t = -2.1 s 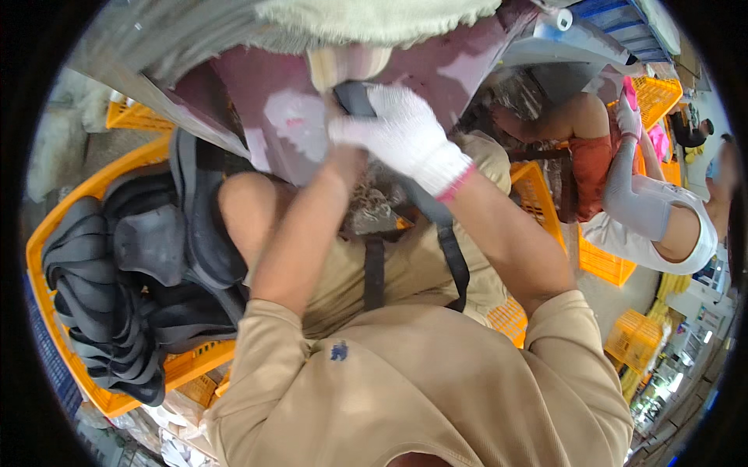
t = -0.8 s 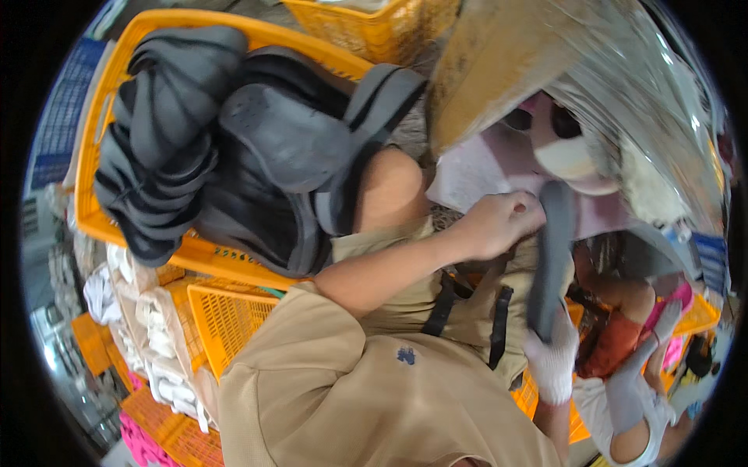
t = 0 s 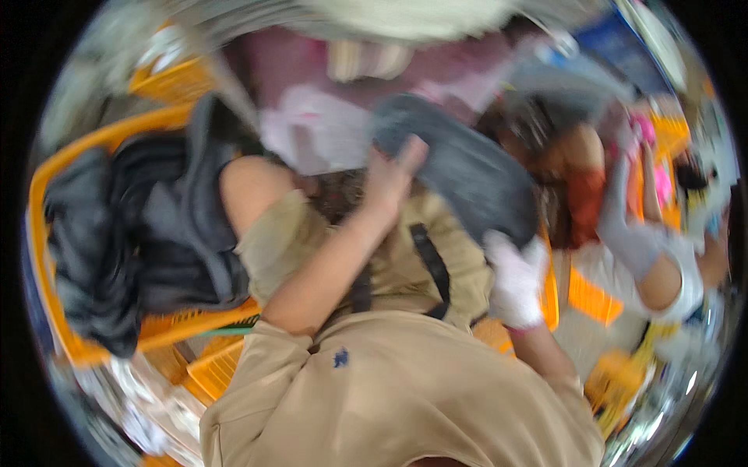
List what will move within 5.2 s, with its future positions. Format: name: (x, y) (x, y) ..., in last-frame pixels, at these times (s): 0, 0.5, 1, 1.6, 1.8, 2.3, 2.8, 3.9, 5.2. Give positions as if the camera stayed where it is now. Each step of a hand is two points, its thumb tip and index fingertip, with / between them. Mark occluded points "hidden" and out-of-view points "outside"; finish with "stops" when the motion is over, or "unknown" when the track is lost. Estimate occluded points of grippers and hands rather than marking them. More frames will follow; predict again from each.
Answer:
dark gray shoe sole: (462, 169) (382, 104) (412, 70) (413, 116) (373, 134) (369, 138) (366, 110) hidden hidden
stack of dark gray shoe soles: (208, 175) (208, 175) (208, 175) (208, 175) (208, 175) (208, 175) (208, 175) (181, 217) (199, 221)
left hand: (424, 150)/(413, 137) (350, 106)/(337, 94) (379, 66)/(364, 50) (379, 95)/(412, 103) (340, 82)/(382, 86) (332, 60)/(384, 67) (331, 75)/(379, 81) (192, 234)/(191, 241) (352, 96)/(334, 85)
right hand: (494, 233)/(500, 212) (436, 64)/(430, 64) (445, 74)/(463, 65) (429, 187)/(418, 161) (380, 178)/(381, 147) (340, 121)/(351, 120) (347, 130)/(369, 114) (367, 275)/(356, 225) (430, 73)/(428, 75)

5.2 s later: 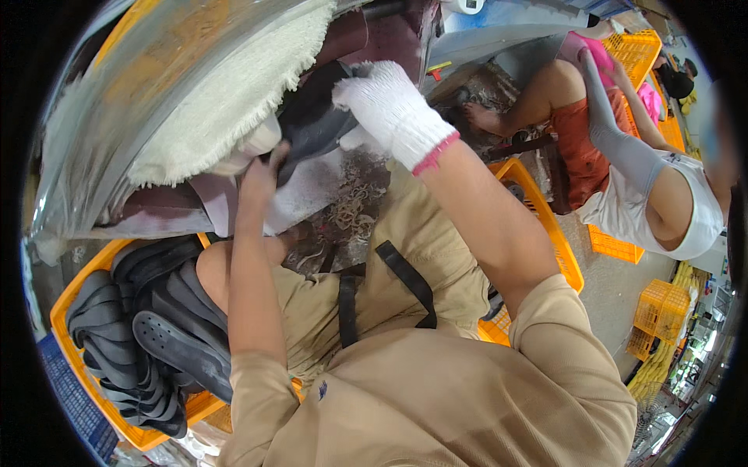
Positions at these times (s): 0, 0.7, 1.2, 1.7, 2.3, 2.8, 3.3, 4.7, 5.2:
dark gray shoe sole: (313, 117) (316, 144) (343, 159) (327, 186) (299, 166) (342, 180) hidden hidden hidden
dark gray shoe sole: (185, 353) (185, 353) (185, 353) (185, 353) (185, 353) (185, 353) (184, 352) (388, 116) (354, 126)
left hand: (287, 145)/(270, 137) (317, 137)/(296, 130) (301, 141)/(348, 131) (279, 141)/(313, 122) (260, 139)/(309, 121) (270, 138)/(313, 124) (194, 321)/(151, 345) (345, 100)/(349, 106) (340, 108)/(343, 108)
right hand: (337, 104)/(340, 103) (336, 87)/(353, 80) (382, 227)/(363, 212) (288, 217)/(299, 185) (280, 210)/(295, 185) (275, 213)/(282, 184) (487, 220)/(492, 188) (370, 154)/(390, 87) (345, 143)/(355, 90)

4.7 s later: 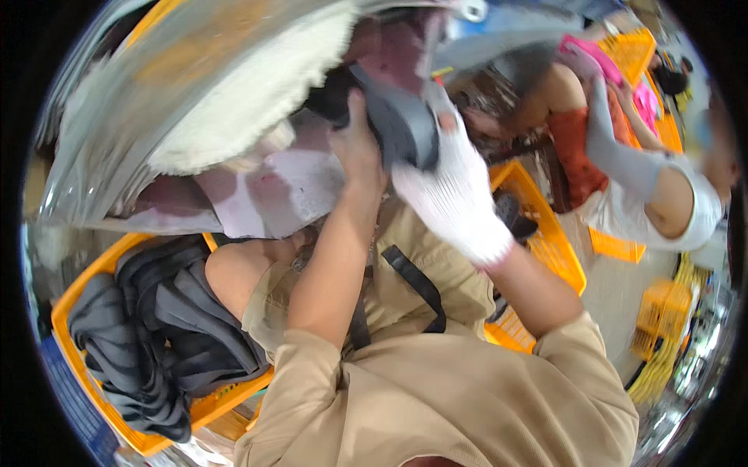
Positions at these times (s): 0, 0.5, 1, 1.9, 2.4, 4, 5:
dark gray shoe sole: (395, 119) (361, 129) (318, 176) (308, 177) (334, 189) hidden hidden
dark gray shoe sole: hidden hidden hidden hidden hidden (233, 343) (357, 234)
dark gray shoe sole: hidden hidden hidden hidden hidden (169, 328) (187, 316)
left hand: (352, 105)/(354, 111) (347, 113)/(349, 113) (276, 142)/(318, 127) (279, 142)/(323, 128) (277, 146)/(314, 133) (185, 336)/(144, 345) (344, 291)/(320, 252)
right hand: (381, 154)/(398, 91) (355, 144)/(363, 94) (338, 215)/(332, 198) (302, 220)/(313, 190) (293, 233)/(293, 190) (234, 362)/(223, 330) (436, 267)/(428, 218)

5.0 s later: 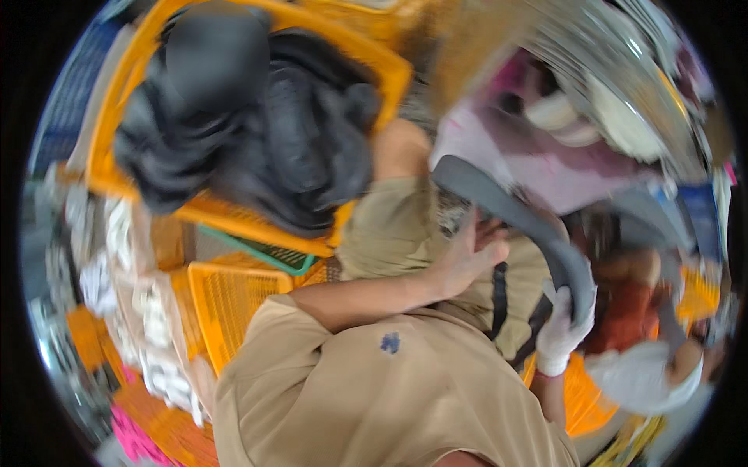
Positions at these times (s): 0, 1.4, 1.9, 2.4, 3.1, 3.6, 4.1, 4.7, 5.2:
dark gray shoe sole: (524, 222) (544, 146) (561, 172) (527, 142) (516, 157) (533, 168) hidden hidden hidden
dark gray shoe sole: (294, 131) (294, 131) (294, 131) (294, 131) (294, 131) (294, 131) (290, 127) (560, 222) (531, 186)
left hand: (499, 245)/(481, 206) (529, 136)/(518, 117) (555, 162)/(547, 176) (515, 123)/(532, 142) (501, 108)/(531, 134) (499, 117)/(534, 143) (303, 121)/(264, 119) (546, 193)/(545, 196) (522, 172)/(516, 157)
right hand: (554, 285)/(569, 256) (582, 155)/(592, 154) (559, 232)/(562, 209) (522, 144)/(528, 141) (507, 177)/(527, 175) (520, 187)/(528, 169) (545, 312)/(557, 300) (555, 271)/(575, 254) (579, 158)/(583, 152)

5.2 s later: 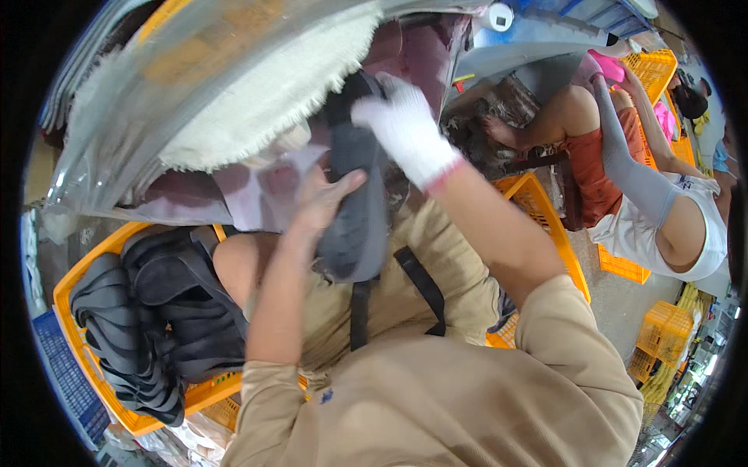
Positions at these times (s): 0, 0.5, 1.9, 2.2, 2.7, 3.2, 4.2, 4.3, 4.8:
dark gray shoe sole: (354, 187) (345, 177) (347, 216) (315, 150) (365, 197) hidden hidden hidden hidden
stack of dark gray shoe soles: hidden hidden (113, 324) (113, 324) (113, 324) (129, 372) (186, 312) (191, 306) (160, 294)
left hand: (347, 169)/(339, 154) (342, 146)/(325, 143) (287, 150)/(345, 141) (289, 135)/(332, 126) (318, 184)/(330, 171) (158, 350)/(151, 351) (168, 315)/(174, 331) (171, 322)/(174, 316) (98, 296)/(102, 284)
right hand: (361, 116)/(373, 94) (362, 93)/(382, 84) (345, 281)/(358, 225) (297, 191)/(316, 168) (403, 252)/(401, 222) (440, 236)/(436, 205) (219, 340)/(164, 295) (212, 337)/(166, 301) (185, 334)/(163, 271)

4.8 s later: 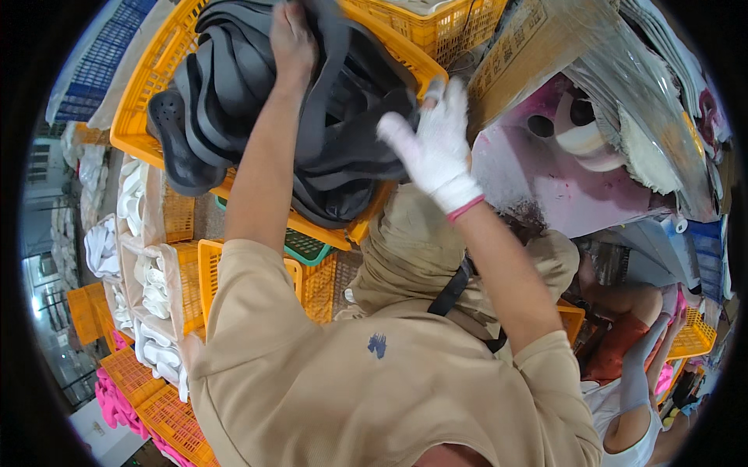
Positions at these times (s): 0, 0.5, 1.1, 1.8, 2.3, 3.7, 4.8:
stack of dark gray shoe soles: (321, 82) (378, 140) stops
dark gray shoe sole: (368, 146) (589, 292) (577, 172) (572, 174) (584, 198) (530, 208) hidden
left hand: (298, 6)/(307, 7) (561, 253)/(562, 200) (540, 143)/(534, 125) (564, 165)/(548, 146) (579, 185)/(578, 193) (531, 142)/(544, 162) (367, 143)/(360, 95)
right hand: (383, 131)/(422, 80) (602, 321)/(610, 313) (603, 201)/(602, 193) (610, 187)/(614, 191) (562, 263)/(572, 237) (515, 230)/(539, 217) (544, 332)/(560, 316)

